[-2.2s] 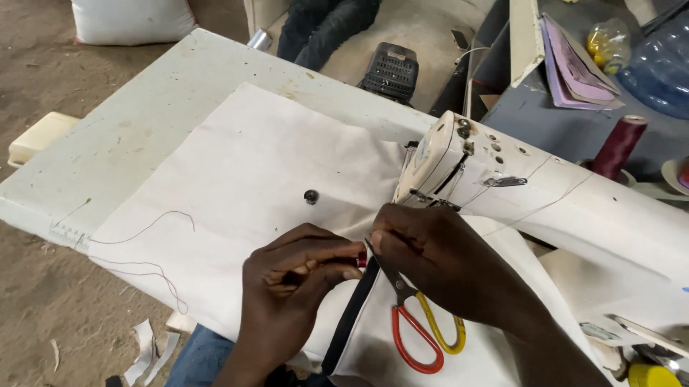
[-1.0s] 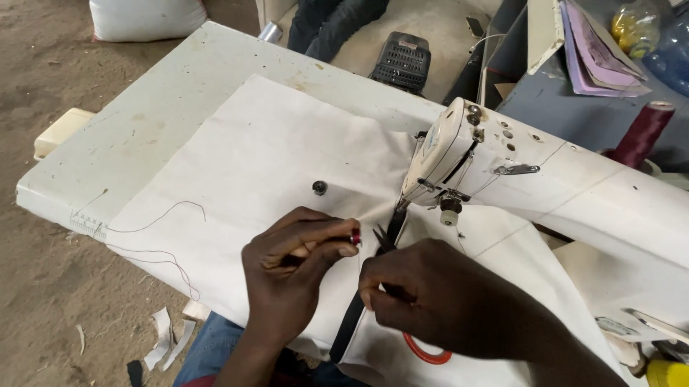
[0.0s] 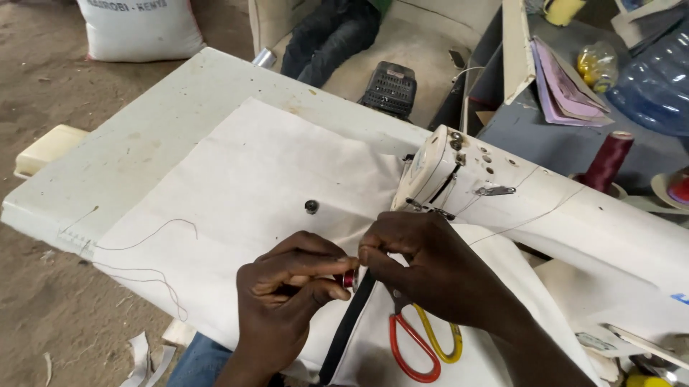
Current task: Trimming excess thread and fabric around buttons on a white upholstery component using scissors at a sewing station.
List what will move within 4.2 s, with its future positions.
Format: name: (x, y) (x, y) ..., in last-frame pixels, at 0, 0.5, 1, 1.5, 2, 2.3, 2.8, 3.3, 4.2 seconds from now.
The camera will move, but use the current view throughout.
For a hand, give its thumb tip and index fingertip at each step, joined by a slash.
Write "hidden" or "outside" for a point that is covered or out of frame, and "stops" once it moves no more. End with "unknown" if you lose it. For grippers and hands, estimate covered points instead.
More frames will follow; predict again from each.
small bobbin with red thread: (347, 278) (349, 276) (351, 271) (344, 265) (342, 245) (327, 250) (280, 264) (325, 266) (347, 309)
left hand: (345, 280)/(348, 260) (347, 279)/(349, 260) (342, 267)/(351, 254) (338, 264)/(345, 253) (330, 248)/(339, 237) (319, 251)/(322, 245) (279, 264)/(280, 258) (319, 268)/(327, 256) (337, 304)/(352, 296)
right hand: (361, 253)/(374, 269) (358, 261)/(386, 272) (364, 265)/(330, 231) (363, 246)/(361, 250) (352, 247)/(355, 248) (357, 282)/(359, 284) (312, 272)/(308, 278) (331, 273)/(330, 277) (377, 270)/(371, 273)

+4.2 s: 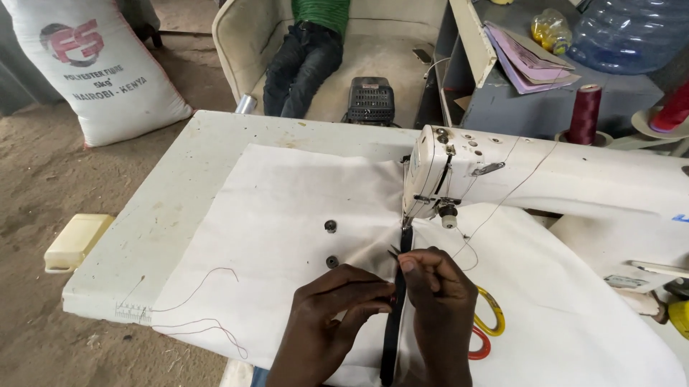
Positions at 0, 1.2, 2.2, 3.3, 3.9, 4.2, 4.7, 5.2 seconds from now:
small bobbin with red thread: (392, 299) (362, 279) (369, 289) (364, 285) (365, 281) (357, 278) (364, 280) (369, 287)
left hand: (382, 297)/(393, 287) (361, 281)/(364, 275) (367, 289)/(372, 290) (347, 284)/(359, 278) (361, 281)/(367, 276) (350, 277)/(356, 270) (363, 282)/(367, 271) (366, 286)/(370, 274)
right hand: (406, 263)/(403, 267) (372, 284)/(373, 289) (384, 271)/(381, 274) (368, 309)/(368, 295) (383, 284)/(386, 291) (368, 300)/(372, 304) (375, 280)/(375, 285) (373, 287)/(377, 293)

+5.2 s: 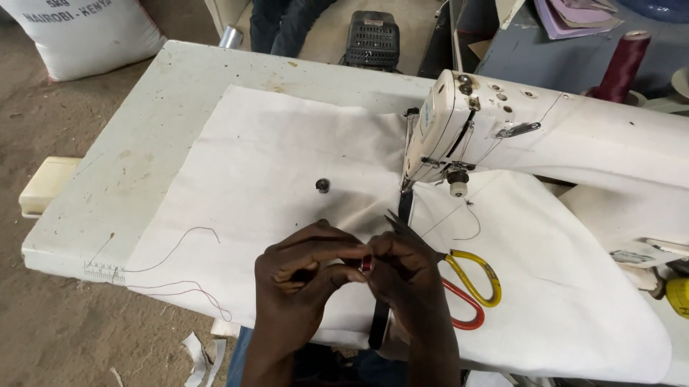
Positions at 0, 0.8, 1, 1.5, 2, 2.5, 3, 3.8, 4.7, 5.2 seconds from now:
small bobbin with red thread: (366, 264) (370, 270) (376, 266) (365, 268) (353, 239) (376, 292) (352, 233) (348, 229) (361, 247) (373, 258)
left hand: (363, 263)/(368, 250) (364, 266)/(374, 260) (371, 268)/(377, 262) (359, 262)/(364, 251) (346, 246)/(355, 236) (372, 291)/(381, 280) (349, 238)/(355, 230) (341, 232)/(349, 226) (358, 250)/(364, 243) (367, 261)/(373, 246)
right hand: (368, 259)/(372, 266) (376, 260)/(378, 261) (389, 245)/(386, 250) (368, 267)/(371, 271) (361, 263)/(364, 273) (386, 242)/(385, 250) (365, 269)/(368, 280) (357, 259)/(360, 262) (379, 244)/(378, 250) (384, 238)/(383, 246)

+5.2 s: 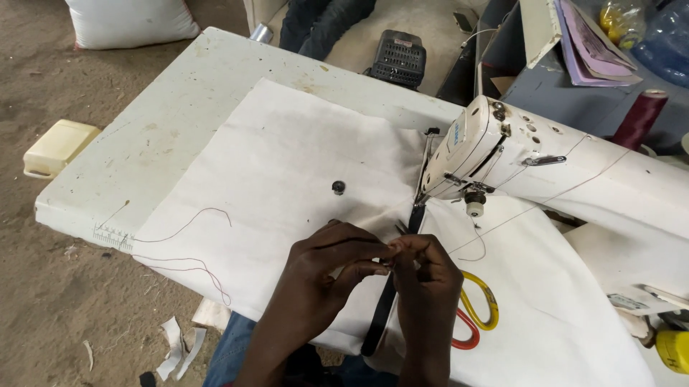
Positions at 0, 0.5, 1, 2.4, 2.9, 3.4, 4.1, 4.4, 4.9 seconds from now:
small bobbin with red thread: (388, 261) (374, 233) (383, 254) (391, 276) (396, 254) (394, 261) (395, 276) (381, 244) (375, 245)
left hand: (381, 264)/(390, 250) (367, 235)/(376, 228) (381, 257)/(388, 249) (386, 274)/(397, 264) (386, 252)/(397, 242) (386, 261)/(399, 254) (391, 274)/(399, 259) (369, 248)/(383, 238) (363, 248)/(378, 242)
right hand: (395, 247)/(393, 254) (370, 264)/(377, 274) (393, 254)/(394, 261) (406, 258)/(408, 260) (387, 263)/(396, 269) (403, 256)/(402, 259) (399, 268)/(396, 268) (386, 270)/(387, 279) (379, 276)/(379, 284)

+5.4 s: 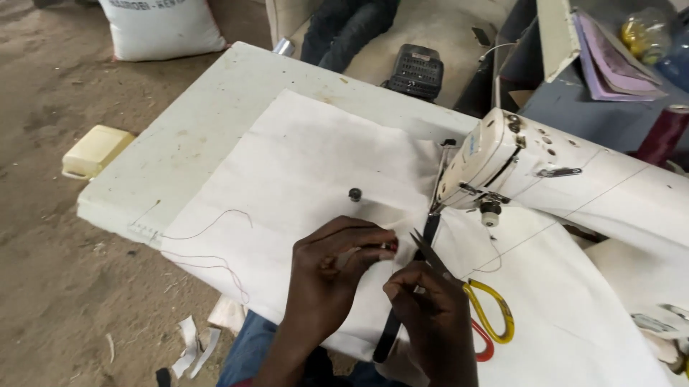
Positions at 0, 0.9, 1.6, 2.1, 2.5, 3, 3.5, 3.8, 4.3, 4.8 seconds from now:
small bobbin with red thread: (391, 246) (383, 248) (393, 254) (400, 263) (393, 260) (405, 285) (393, 288) (393, 271) (413, 271) (419, 271)
left hand: (381, 250)/(395, 241) (378, 251)/(390, 247) (386, 254)/(396, 246) (393, 257)/(403, 250) (391, 257)/(399, 255) (401, 285)/(411, 273) (396, 291)/(406, 285) (391, 271)/(399, 268) (404, 268)/(416, 265) (420, 280)/(421, 259)
right hand: (391, 285)/(395, 291) (388, 301)/(389, 307) (385, 275)/(383, 279) (389, 278)/(387, 274) (405, 265)/(405, 277) (403, 279)/(404, 273) (406, 273)/(408, 262) (404, 273)/(400, 267) (422, 270)/(426, 280) (423, 277)/(435, 289)

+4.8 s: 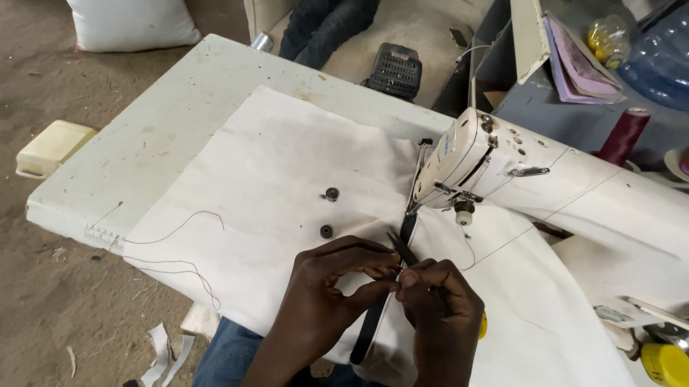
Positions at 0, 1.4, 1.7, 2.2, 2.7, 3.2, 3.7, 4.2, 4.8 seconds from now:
small bobbin with red thread: (396, 275) (367, 245) (394, 308) (396, 294) (401, 298) (406, 302) (397, 314) (396, 305) (406, 300)
left hand: (397, 284)/(398, 262) (365, 252)/(373, 242) (384, 300)/(403, 298) (383, 295)/(402, 284) (385, 292)/(404, 285) (394, 294)/(413, 293) (387, 309)/(400, 307) (388, 301)/(399, 302) (390, 293)/(409, 290)
right hand: (402, 280)/(414, 292) (375, 288)/(365, 283) (405, 276)/(404, 282) (405, 280)/(409, 294) (406, 285)/(408, 293) (414, 282)/(411, 292) (406, 289)/(414, 294) (405, 278)/(404, 285) (408, 272)/(408, 281)

